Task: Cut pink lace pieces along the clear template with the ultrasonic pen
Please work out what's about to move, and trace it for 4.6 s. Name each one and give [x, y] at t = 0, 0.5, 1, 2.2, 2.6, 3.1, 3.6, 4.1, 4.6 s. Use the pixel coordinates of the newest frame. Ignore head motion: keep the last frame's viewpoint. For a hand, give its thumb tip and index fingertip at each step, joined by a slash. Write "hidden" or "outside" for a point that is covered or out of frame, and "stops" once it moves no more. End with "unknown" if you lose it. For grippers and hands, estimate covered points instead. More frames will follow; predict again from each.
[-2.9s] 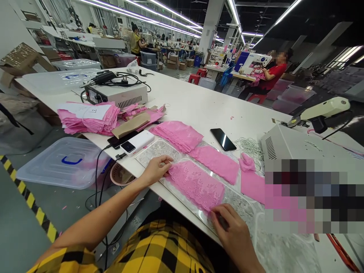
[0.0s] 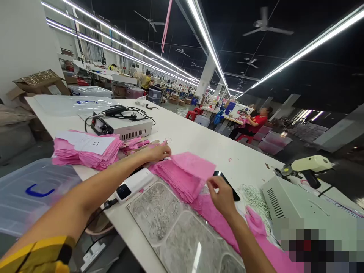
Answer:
pink lace piece with lining: [192, 168] [181, 172] stops
pink lace piece: [215, 215] [219, 213] [217, 211] [206, 260] stops
pink lace piece: hidden hidden hidden [225, 217] [221, 212] [218, 212] [237, 226] outside outside
left hand: [175, 155]/[175, 152] [199, 210]/[200, 206] [207, 199]/[206, 203] [190, 216]/[193, 220] [196, 217]/[200, 221] [198, 218]/[202, 220] [227, 239]/[214, 227] outside outside
right hand: [208, 181]/[207, 184] [227, 231]/[224, 227] [229, 225]/[224, 216] [207, 213]/[205, 217] [208, 212]/[211, 222] [214, 208]/[217, 217] [245, 214]/[240, 217] outside outside

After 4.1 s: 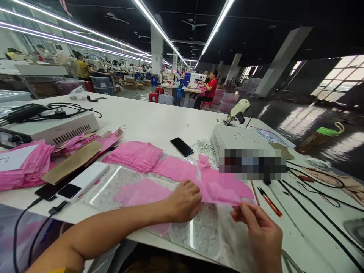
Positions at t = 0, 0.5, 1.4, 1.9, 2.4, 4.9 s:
pink lace piece: [221, 193] [236, 213] [233, 217] [225, 219] stops
left hand: [196, 205]/[195, 204] [202, 226]/[209, 212] [203, 197]/[203, 196] [209, 189]/[209, 182] [210, 190]/[209, 183] [212, 188]/[210, 184]
right hand: [240, 203]/[237, 205] [235, 221]/[235, 221] [253, 236]/[250, 233] [260, 233]/[258, 235] [260, 219]/[259, 218] [215, 185]/[211, 188]

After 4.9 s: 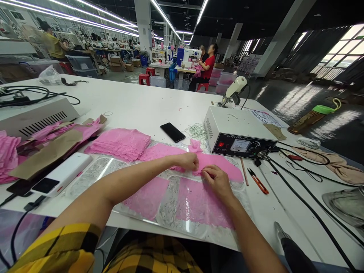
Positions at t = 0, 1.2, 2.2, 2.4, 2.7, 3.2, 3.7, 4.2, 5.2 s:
plain pink fabric piece: [217, 166] [218, 167] [216, 166] [210, 165] [210, 188] [211, 203] [211, 205] [207, 203] [172, 200]
plain pink fabric piece: [217, 168] [218, 168] [216, 167] [210, 166] [210, 189] [210, 204] [211, 206] [218, 209] [213, 207]
left hand: [201, 173]/[200, 169] [202, 170]/[201, 166] [203, 167]/[202, 164] [199, 165]/[198, 169] [191, 190]/[192, 195] [189, 213]/[190, 216] [185, 211]/[185, 215] [183, 202]/[186, 206] [170, 180]/[173, 190]
right hand: [204, 171]/[200, 174] [204, 171]/[201, 173] [208, 171]/[206, 171] [222, 172]/[219, 171] [233, 197]/[227, 193] [239, 224]/[232, 216] [241, 227]/[233, 218] [211, 226]/[212, 210] [183, 183]/[174, 178]

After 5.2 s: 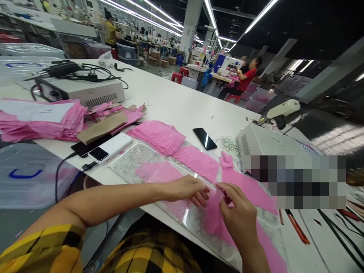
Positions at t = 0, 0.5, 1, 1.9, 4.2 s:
plain pink fabric piece: [216, 209] [178, 192] [173, 189] [164, 173] [164, 173]
left hand: [210, 186]/[208, 197] [172, 174]/[167, 178] [158, 174]/[165, 169] [214, 227]/[232, 223] [252, 246]/[266, 248]
right hand: [223, 194]/[214, 186] [194, 190]/[192, 188] [193, 202]/[194, 208] [288, 267]/[285, 254] outside

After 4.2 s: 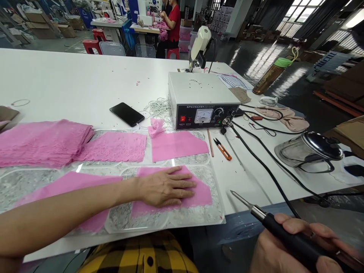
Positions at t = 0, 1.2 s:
black ultrasonic cutting pen: [293, 241] [274, 232]
right hand: [315, 249]/[323, 235] [284, 235]/[290, 225]

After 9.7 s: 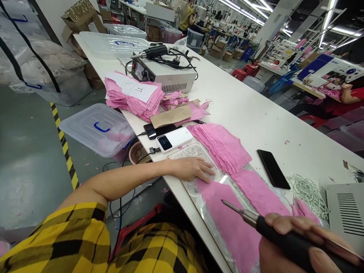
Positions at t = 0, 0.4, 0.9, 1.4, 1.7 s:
black ultrasonic cutting pen: [290, 244] [272, 215] [265, 210] [273, 209] [271, 206]
left hand: [195, 174]/[209, 187] [195, 173]/[207, 187] [196, 175]/[205, 188] [194, 166]/[203, 179] [192, 168]/[201, 181]
right hand: [297, 239]/[305, 227] [250, 200]/[255, 193] [242, 195]/[248, 191] [252, 193]/[260, 188] [250, 189]/[258, 185]

